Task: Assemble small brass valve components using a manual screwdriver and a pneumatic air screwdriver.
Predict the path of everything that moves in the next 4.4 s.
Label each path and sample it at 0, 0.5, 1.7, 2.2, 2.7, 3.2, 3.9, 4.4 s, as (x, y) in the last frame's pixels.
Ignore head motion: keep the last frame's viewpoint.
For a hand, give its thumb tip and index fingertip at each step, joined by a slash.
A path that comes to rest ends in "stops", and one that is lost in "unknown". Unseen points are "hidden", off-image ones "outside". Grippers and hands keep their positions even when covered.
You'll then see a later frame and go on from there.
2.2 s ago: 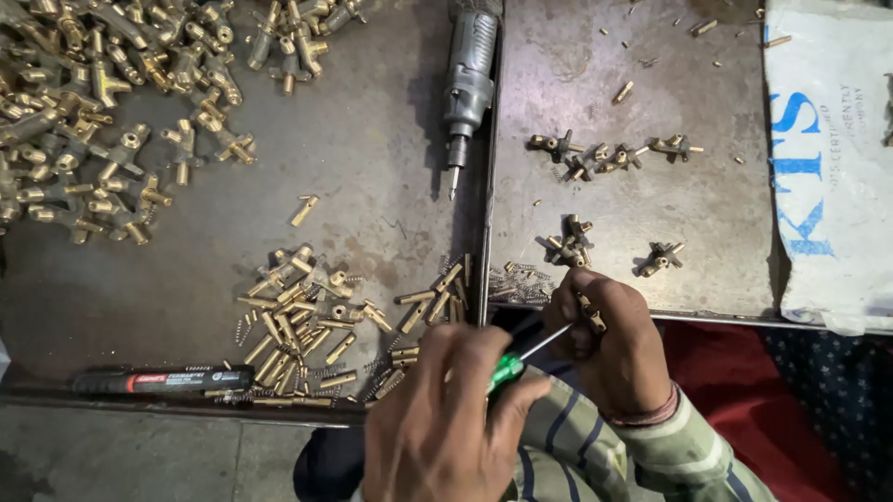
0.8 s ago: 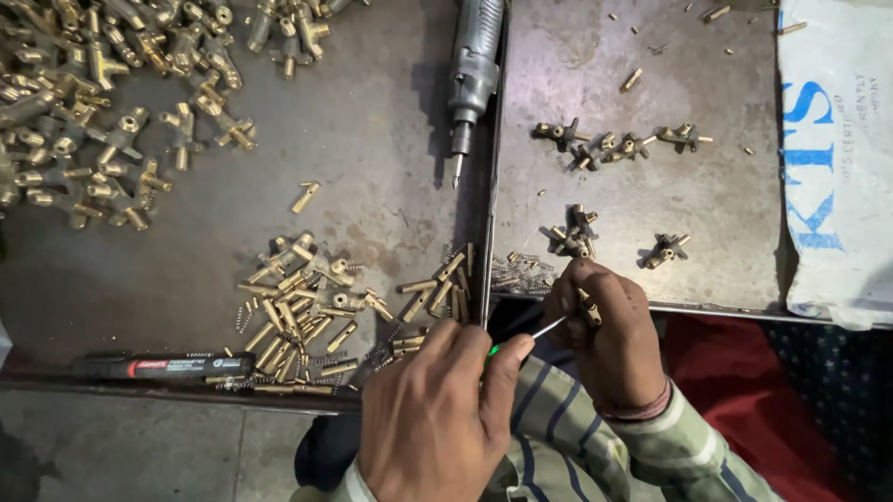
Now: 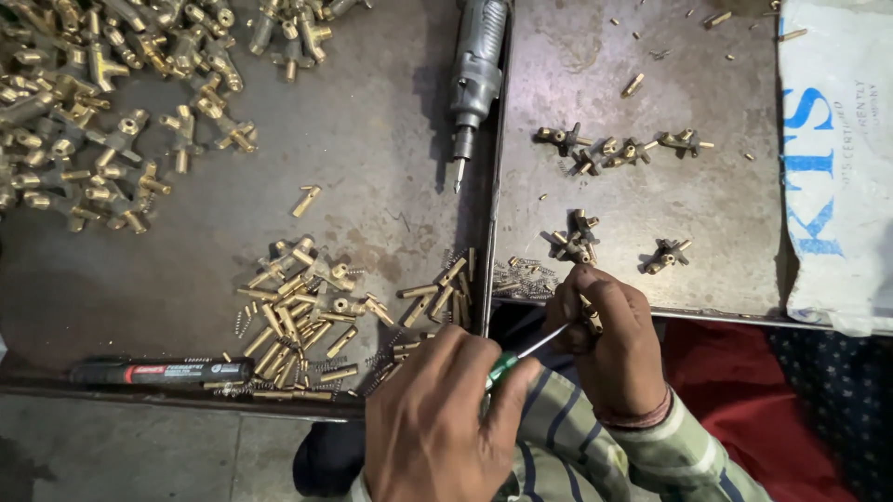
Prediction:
green-handled screwdriver: (512, 360) (502, 371) hidden (486, 324) (487, 327) (522, 353) (508, 368) (511, 375)
brass valve body: (336, 276) (336, 276) (366, 270) (521, 323) (580, 289) (594, 305) (591, 316) (590, 313)
left hand: (528, 367)/(491, 365) (517, 380)/(494, 380) (347, 308)/(345, 272) (487, 337)/(489, 300) (487, 344)/(476, 319) (523, 391)/(516, 351) (519, 381)/(490, 344) (522, 384)/(488, 352)
right hand: (589, 278)/(574, 313) (578, 284)/(563, 324) (549, 291)/(494, 290) (545, 321)/(518, 298) (604, 265)/(562, 284) (591, 267)/(582, 314) (583, 279)/(578, 325) (582, 272)/(573, 328)

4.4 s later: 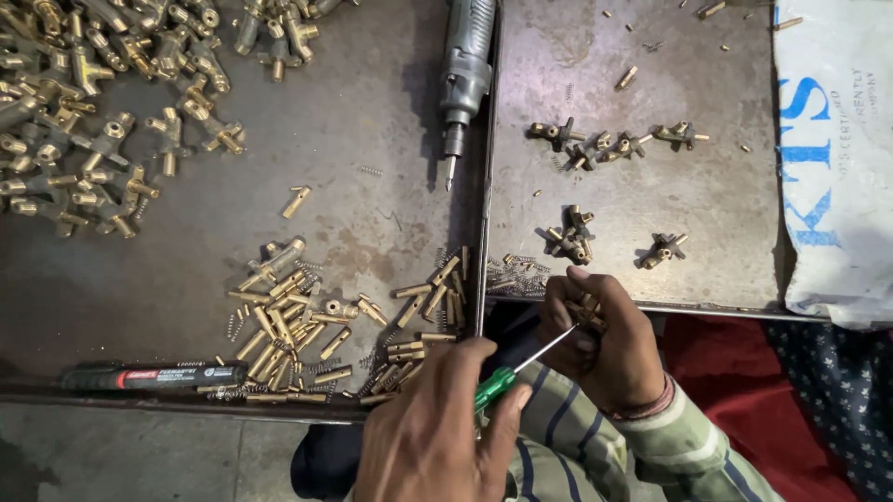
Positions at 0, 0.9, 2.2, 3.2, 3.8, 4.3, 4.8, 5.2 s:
left hand: (519, 384)/(485, 352) (505, 379)/(484, 370) (523, 394)/(499, 363) (511, 388)/(494, 358) (529, 387)/(505, 359) (503, 361)/(467, 384) (510, 373)/(482, 379) (518, 392)/(493, 366)

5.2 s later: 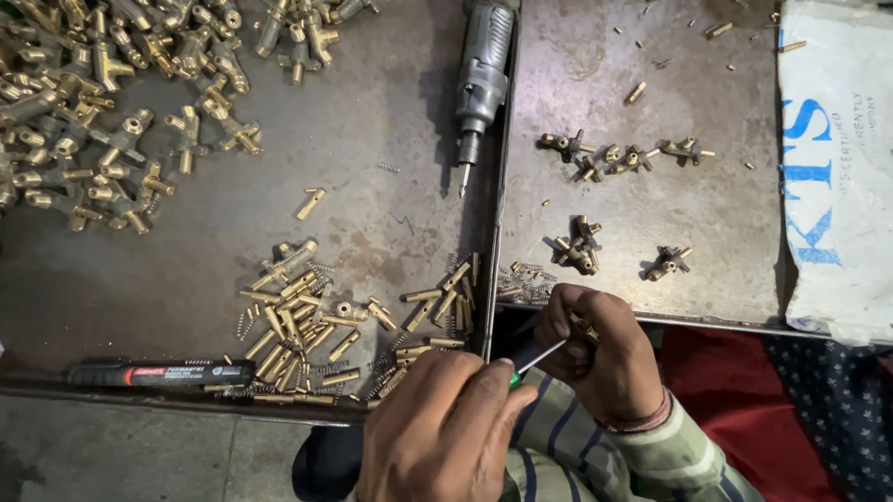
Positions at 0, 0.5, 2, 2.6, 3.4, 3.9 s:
left hand: (524, 400)/(500, 374) (509, 384)/(490, 380) (530, 404)/(490, 376) (514, 379)/(486, 397) (521, 396)/(485, 401) (555, 422)/(520, 369)

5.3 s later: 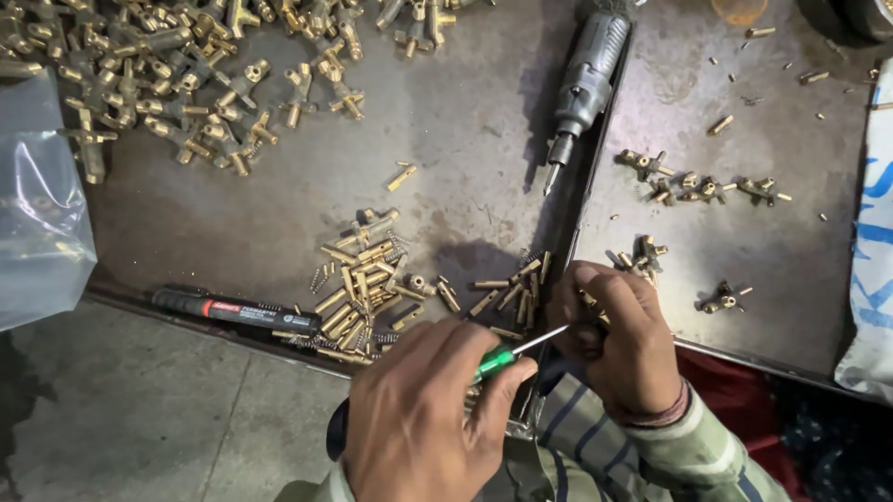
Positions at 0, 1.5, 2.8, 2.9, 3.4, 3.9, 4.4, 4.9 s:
green-handled screwdriver: (507, 356) (469, 370) (375, 271) (412, 285) (573, 339) (595, 364) (586, 369) (564, 367)
brass valve body: (374, 226) (374, 226) (475, 204) (547, 221) (637, 302) (646, 322) (642, 323) (636, 327)
left hand: (527, 360)/(495, 352) (498, 390)/(474, 350) (366, 292)/(356, 258) (410, 300)/(400, 265) (569, 357)/(562, 323) (587, 393)/(594, 354) (582, 408)/(586, 362) (568, 373)/(550, 349)
right hand: (590, 275)/(580, 316) (538, 360)/(465, 325) (506, 222)/(482, 184) (573, 214)/(528, 193) (647, 268)/(629, 306) (638, 281)/(634, 327) (634, 280)/(631, 330) (633, 284)/(621, 333)

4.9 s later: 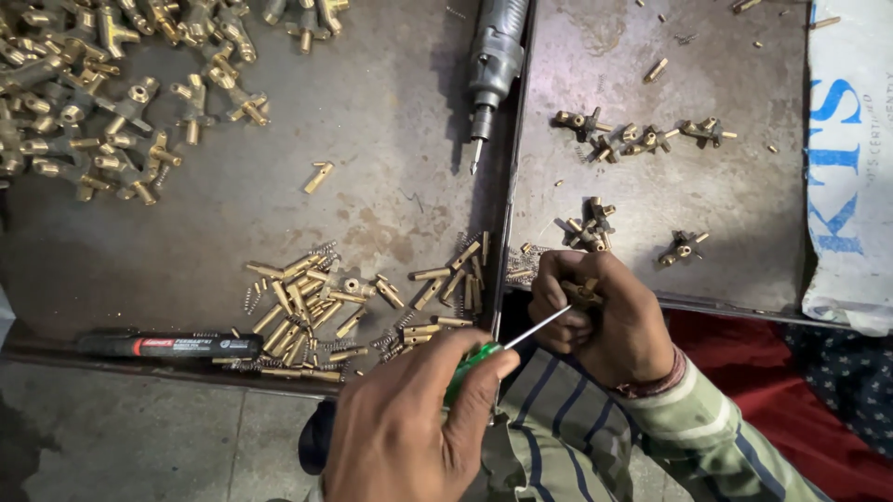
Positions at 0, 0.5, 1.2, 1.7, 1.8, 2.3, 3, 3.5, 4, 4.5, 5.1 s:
green-handled screwdriver: (498, 350) (504, 356) (503, 364) (506, 361) (508, 367) (509, 368) (505, 363) (508, 364) (500, 363) (494, 357) (502, 351)
brass valve body: (583, 294) (585, 293) (579, 307) (588, 303) (589, 305) (590, 308) (583, 312) (583, 302) (586, 308) stops
left hand: (501, 356)/(483, 333) (496, 405)/(510, 363) (505, 380)/(479, 366) (515, 374)/(488, 376) (524, 381)/(498, 365) (519, 379)/(493, 353) (506, 366)/(479, 385) (508, 367)/(484, 379) (506, 364)/(487, 369) (519, 369)/(500, 343) (524, 362)/(483, 362)
right hand: (572, 251)/(568, 303) (567, 253)/(570, 302) (563, 268)/(565, 318) (574, 264)/(573, 317) (579, 264)/(576, 316) (578, 260)/(578, 317) (568, 270)/(569, 319) (574, 256)/(572, 315) (576, 269)/(572, 318) (572, 273)/(571, 319) (570, 275)/(568, 320)

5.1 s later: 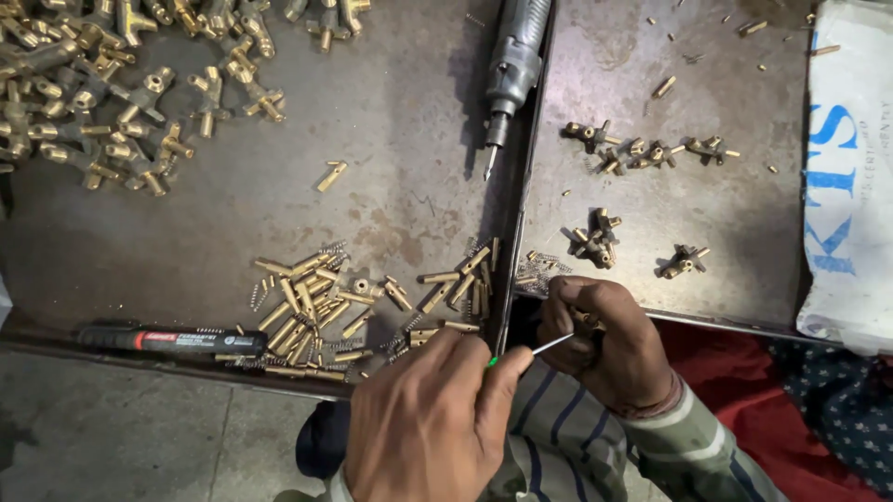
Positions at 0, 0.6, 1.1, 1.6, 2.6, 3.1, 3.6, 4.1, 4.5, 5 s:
green-handled screwdriver: (511, 358) (512, 365) (519, 365) (517, 364) (493, 367) (93, 325) (297, 273) (457, 311) (530, 339) (541, 349)
brass valve body: (364, 287) (364, 287) (364, 287) (364, 287) (364, 287) (364, 287) (462, 272) (570, 256) (618, 299) (616, 306)
left hand: (532, 370)/(491, 368) (528, 375)/(495, 361) (530, 374)/(491, 376) (541, 375)/(507, 341) (522, 387)/(487, 391) (236, 282)/(270, 252) (292, 300)/(268, 264) (441, 335)/(435, 296) (518, 367)/(514, 329) (504, 409)/(536, 357)
right hand: (576, 285)/(572, 330) (581, 285)/(576, 330) (583, 285)/(579, 330) (582, 283)/(579, 326) (597, 280)/(560, 336) (415, 317)/(423, 281) (364, 301)/(347, 255) (606, 235)/(548, 252) (619, 256)/(607, 299) (612, 270)/(606, 309)

